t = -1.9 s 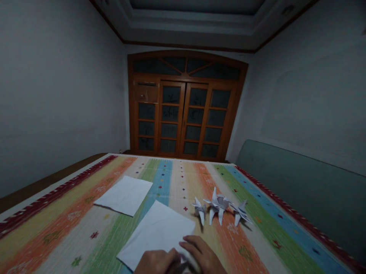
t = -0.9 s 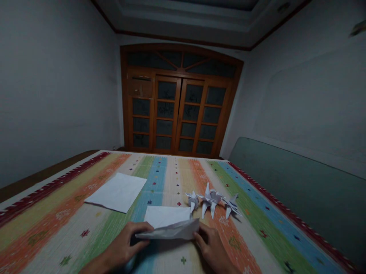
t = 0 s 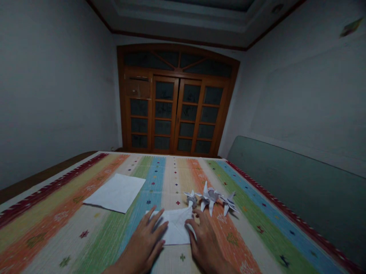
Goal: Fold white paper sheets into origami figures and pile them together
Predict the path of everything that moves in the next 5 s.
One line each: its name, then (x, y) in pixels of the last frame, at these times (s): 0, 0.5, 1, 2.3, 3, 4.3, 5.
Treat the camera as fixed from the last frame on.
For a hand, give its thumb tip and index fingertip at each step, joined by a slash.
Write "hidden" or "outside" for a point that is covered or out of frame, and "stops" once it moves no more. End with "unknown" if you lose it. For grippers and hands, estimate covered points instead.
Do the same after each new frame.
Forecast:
white paper sheet: (174, 227) (172, 229) (170, 228) (172, 226) (176, 226) (172, 235) (172, 232)
left hand: (160, 240)/(169, 225) (164, 253)/(173, 227) (153, 247)/(161, 225) (163, 243)/(172, 221) (162, 230)/(169, 228) (162, 251)/(171, 221) (168, 238)/(174, 239)
right hand: (192, 231)/(184, 226) (179, 248)/(178, 222) (182, 238)/(181, 217) (182, 251)/(175, 234) (190, 226)/(188, 228) (177, 268)/(173, 229) (179, 250)/(171, 236)

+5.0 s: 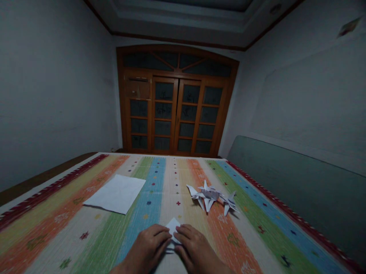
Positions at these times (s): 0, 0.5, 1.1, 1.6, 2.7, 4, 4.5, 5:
white paper sheet: (173, 233) (171, 235) (179, 238) (178, 241) (173, 250) (173, 244) (172, 245) (172, 227)
left hand: (168, 239)/(174, 240) (164, 237)/(167, 214) (162, 245)/(176, 224) (160, 255)/(177, 227) (156, 255)/(172, 247) (163, 234)/(169, 221) (160, 240)/(170, 220) (161, 219)/(167, 213)
right hand: (179, 250)/(171, 237) (188, 235)/(178, 230) (185, 228)/(181, 220) (184, 233)/(181, 222) (190, 253)/(176, 243) (184, 233)/(180, 218) (185, 238)/(180, 218) (184, 222)/(177, 217)

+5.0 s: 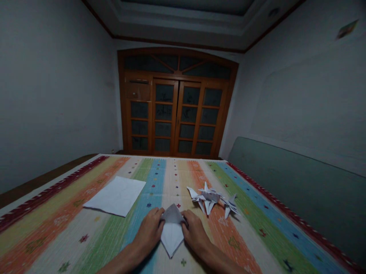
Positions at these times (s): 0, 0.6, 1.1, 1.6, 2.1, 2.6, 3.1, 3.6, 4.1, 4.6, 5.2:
white paper sheet: (172, 231) (173, 225) (174, 228) (171, 230) (172, 237) (173, 237) (174, 240) (172, 234) (171, 235) (171, 235) (170, 220)
left hand: (161, 222)/(167, 216) (163, 217)/(169, 211) (169, 213)/(171, 207) (166, 220)/(165, 221) (170, 224)/(167, 225) (172, 225)/(173, 221) (170, 230)/(171, 229) (165, 225)/(169, 222) (156, 231)/(167, 234) (162, 233)/(171, 216) (166, 219)/(167, 199)
right hand: (185, 225)/(178, 220) (184, 218)/(178, 207) (181, 216)/(180, 204) (178, 220)/(174, 210) (174, 224)/(174, 227) (173, 216)/(173, 216) (176, 215)/(176, 217) (181, 226)/(175, 220) (183, 230)/(174, 232) (178, 231)/(175, 218) (175, 220)/(179, 200)

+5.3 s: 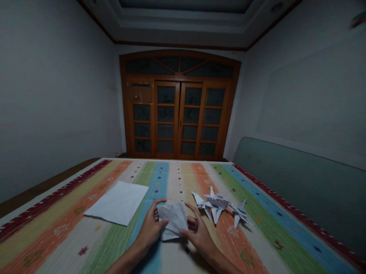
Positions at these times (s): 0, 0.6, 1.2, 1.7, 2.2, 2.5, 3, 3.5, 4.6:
white paper sheet: (173, 221) (176, 223) (176, 230) (177, 231) (175, 240) (174, 235) (175, 236) (176, 238) (178, 238)
left hand: (170, 220)/(167, 203) (164, 224)/(173, 218) (173, 244)/(177, 235) (170, 236)/(175, 230) (166, 229)/(174, 226) (165, 226)/(172, 215) (165, 229)/(174, 215) (169, 225)/(174, 211) (167, 234)/(171, 213)
right hand: (179, 231)/(182, 206) (192, 228)/(181, 223) (179, 258)/(172, 239) (177, 263)/(172, 228) (185, 235)/(179, 226) (186, 228)/(180, 219) (186, 228)/(180, 216) (184, 223)/(180, 217) (187, 236)/(182, 223)

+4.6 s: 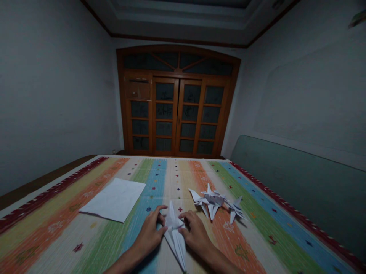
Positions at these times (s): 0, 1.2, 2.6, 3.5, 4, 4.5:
white paper sheet: (174, 234) (181, 238) (172, 239) (172, 239) (173, 240) (175, 235)
left hand: (164, 230)/(168, 209) (173, 238)/(174, 232) (163, 234)/(168, 234) (163, 234)/(166, 224) (165, 235)/(167, 224) (169, 225)/(172, 220)
right hand: (184, 232)/(179, 219) (178, 224)/(176, 228) (186, 237)/(174, 235) (184, 231)/(180, 225) (182, 236)/(180, 227) (180, 222)/(183, 219)

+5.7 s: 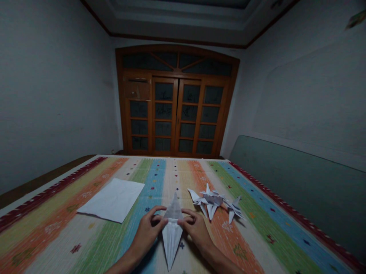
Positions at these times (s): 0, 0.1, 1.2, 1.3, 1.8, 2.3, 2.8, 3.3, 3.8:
white paper sheet: (173, 229) (172, 229) (174, 218) (174, 222) (173, 224) (175, 217) (174, 212) (172, 224) (174, 224)
left hand: (170, 219)/(168, 211) (170, 218)/(168, 213) (171, 214)/(172, 218) (171, 214)/(171, 216) (176, 223)/(172, 216) (167, 224)/(171, 222) (180, 232)/(177, 219) (174, 219)/(175, 217) (176, 220)/(172, 222)
right hand: (175, 220)/(176, 213) (174, 221)/(177, 222) (179, 215)/(177, 214) (178, 216)/(178, 207) (175, 218)/(177, 211) (175, 220)/(177, 220) (171, 229)/(170, 213) (176, 218)/(171, 218) (175, 219)/(173, 231)

